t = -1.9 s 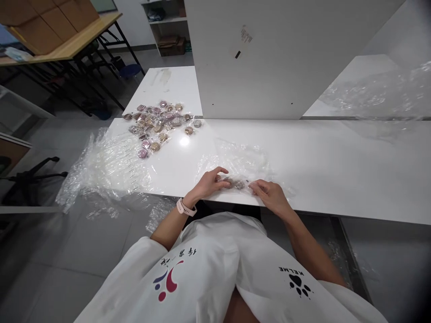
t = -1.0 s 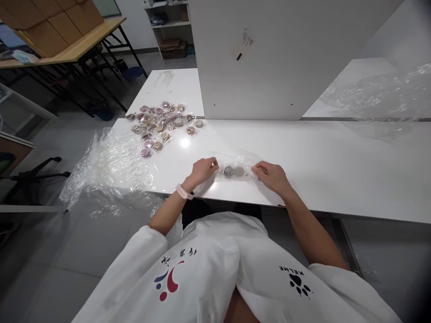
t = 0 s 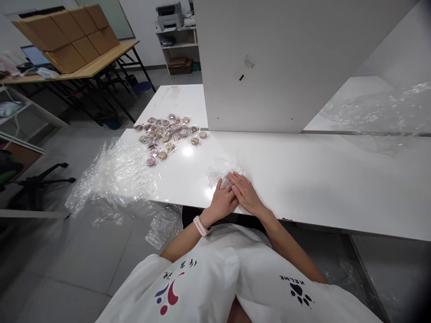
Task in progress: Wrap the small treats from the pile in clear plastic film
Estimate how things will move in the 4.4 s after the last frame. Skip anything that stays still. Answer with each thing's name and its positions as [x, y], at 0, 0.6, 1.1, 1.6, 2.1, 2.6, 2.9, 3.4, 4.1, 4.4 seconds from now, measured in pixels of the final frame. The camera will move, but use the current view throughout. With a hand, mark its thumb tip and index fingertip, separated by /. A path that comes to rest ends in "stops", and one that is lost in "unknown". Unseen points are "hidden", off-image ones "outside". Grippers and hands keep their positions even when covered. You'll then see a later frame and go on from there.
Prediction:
clear plastic film with two treats: [228, 176] [233, 176] [239, 177] [239, 168] [281, 156] [314, 121] [318, 123] hidden hidden hidden
clear plastic film sheet: hidden hidden hidden hidden [403, 124] [403, 124] [419, 136] [319, 171] [250, 170] [249, 168]
pair of round wrapped treats: hidden hidden hidden hidden hidden hidden hidden [210, 133] [198, 134] [198, 131]
left hand: [238, 198]/[241, 191] [228, 174]/[227, 171] [233, 186]/[240, 177] [235, 163]/[235, 160] [223, 193]/[221, 180] [223, 192]/[224, 179] [224, 192]/[225, 178] [241, 184]/[244, 171] [209, 139]/[203, 130] [207, 136]/[206, 132]
right hand: [234, 187]/[226, 175] [236, 183]/[238, 171] [242, 191]/[234, 176] [241, 167]/[239, 155] [280, 160]/[278, 158] [306, 125]/[313, 117] [331, 145]/[346, 135] [253, 206]/[247, 200] [261, 175]/[260, 166] [261, 169]/[259, 160]

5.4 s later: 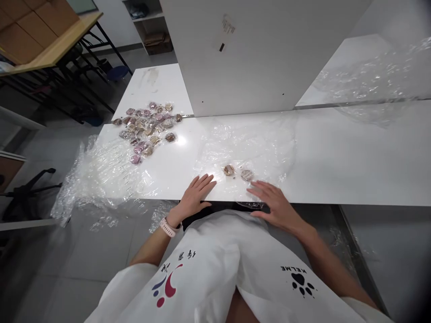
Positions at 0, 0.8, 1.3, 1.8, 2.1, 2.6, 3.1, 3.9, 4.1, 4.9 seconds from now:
clear plastic film sheet: [246, 157] [238, 155] [238, 156] [238, 161] [235, 170] [233, 168] [235, 166] [232, 166] [229, 166] [232, 163]
pair of round wrapped treats: [238, 172] [238, 172] [234, 171] [234, 175] [232, 178] [231, 173] [228, 173] hidden hidden [231, 168]
left hand: [214, 201]/[218, 181] [200, 169]/[204, 160] [219, 168]/[224, 167] [218, 183]/[223, 175] [207, 172]/[210, 175] [191, 166]/[183, 163] [203, 163]/[198, 161] [241, 190]/[242, 176] [227, 189]/[235, 184] [223, 166]/[222, 162]
right hand: [253, 207]/[247, 189] [261, 169]/[259, 162] [249, 174]/[245, 171] [253, 187]/[250, 176] [259, 179]/[259, 185] [242, 181]/[237, 171] [234, 188]/[227, 176] [236, 180]/[231, 168] [231, 182]/[222, 173] [239, 164]/[240, 160]

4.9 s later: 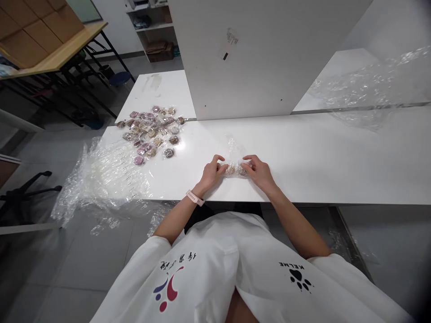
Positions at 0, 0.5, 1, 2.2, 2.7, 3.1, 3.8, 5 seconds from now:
clear plastic film sheet: [234, 164] [237, 157] [249, 180] [311, 104] hidden hidden hidden hidden
clear plastic film sheet: hidden hidden [381, 104] [398, 114] [360, 152] [298, 168] [252, 165] [250, 162]
pair of round wrapped treats: hidden [172, 145] [172, 145] [172, 145] [172, 145] [172, 145] [172, 145] [232, 145]
left hand: [226, 166]/[225, 163] [225, 157]/[221, 153] [258, 174]/[256, 174] [232, 179]/[233, 169] [235, 177]/[235, 170] [248, 173]/[251, 163] [198, 167]/[195, 159] [225, 151]/[234, 146]
right hand: [242, 164]/[242, 161] [241, 157]/[237, 161] [253, 176]/[248, 164] [342, 130]/[343, 127] [290, 165]/[286, 169] [287, 170]/[289, 163] [396, 133]/[389, 113] [258, 162]/[256, 151]

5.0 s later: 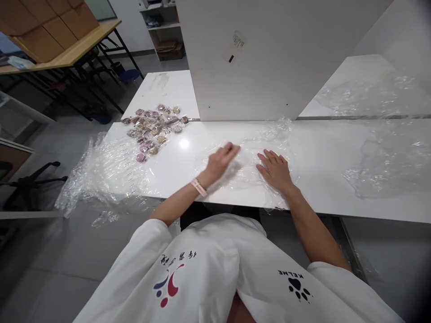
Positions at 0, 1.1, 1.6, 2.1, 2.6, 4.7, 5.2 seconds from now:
clear plastic film sheet: [249, 166] [263, 167] [284, 169] [275, 162] [258, 171] [252, 155] [308, 140]
pair of round wrapped treats: [232, 148] [247, 179] [250, 179] [253, 179] [255, 180] hidden hidden
left hand: [225, 153]/[235, 149] [209, 176]/[202, 167] [284, 182]/[285, 181] [241, 175]/[256, 173] [240, 170]/[239, 166] [244, 160]/[237, 147] [215, 184]/[215, 174]
right hand: [259, 166]/[257, 155] [266, 200]/[264, 203] [268, 209]/[264, 200] [263, 194]/[257, 189] [272, 177]/[275, 178] [248, 174]/[244, 158] [309, 138]/[316, 137]

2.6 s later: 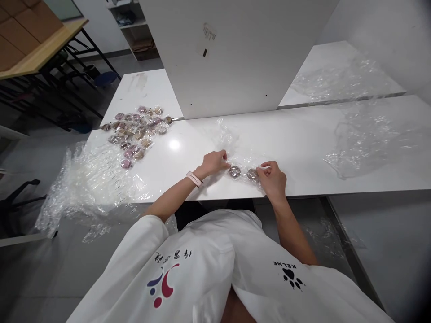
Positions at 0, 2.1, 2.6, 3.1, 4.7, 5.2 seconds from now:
clear plastic film sheet: [242, 163] [234, 150] [287, 131] hidden hidden hidden
clear plastic film sheet: [367, 142] [367, 142] [367, 142] [367, 142] [241, 166] [223, 124]
left hand: [228, 165]/[226, 161] [230, 154]/[223, 142] [205, 182]/[203, 172] [206, 182]/[207, 172] [197, 150]/[194, 153] [126, 111]/[131, 112]
right hand: [258, 168]/[262, 168] [236, 168]/[230, 153] [288, 126]/[295, 124] [283, 96]/[284, 88] [283, 162]/[285, 159] unknown

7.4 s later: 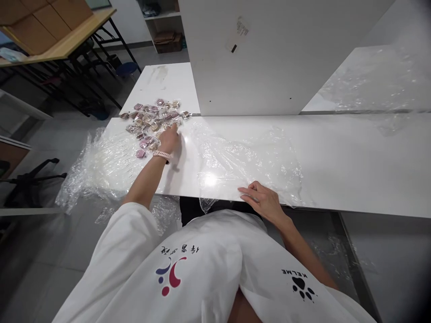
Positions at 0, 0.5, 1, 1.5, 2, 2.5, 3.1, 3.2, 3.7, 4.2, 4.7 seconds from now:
clear plastic film sheet: [249, 163] [249, 163] [247, 164] [241, 158] [243, 158] [238, 153] [236, 157] [236, 159] [238, 158] [249, 157] [220, 158]
pair of round wrapped treats: [173, 135] [193, 147] [239, 176] [239, 176] [239, 171] [235, 164] [234, 160] [234, 162] [233, 160] [238, 160] hidden
left hand: [179, 132]/[179, 126] [253, 191]/[257, 180] [206, 190]/[206, 191] [207, 157]/[210, 148] [225, 175]/[225, 170] [222, 166]/[223, 160] [215, 153]/[214, 150] [211, 152]/[204, 141] [204, 148]/[202, 149] [241, 177]/[239, 158] [233, 173]/[232, 172]
right hand: [244, 195]/[240, 190] [247, 201]/[243, 197] [270, 197]/[269, 200] [265, 157]/[263, 152] [258, 169]/[252, 169] [253, 170]/[251, 161] [256, 154]/[257, 157] [266, 153]/[267, 149] [273, 155]/[277, 159] [281, 154]/[283, 151] [222, 156]/[215, 154]

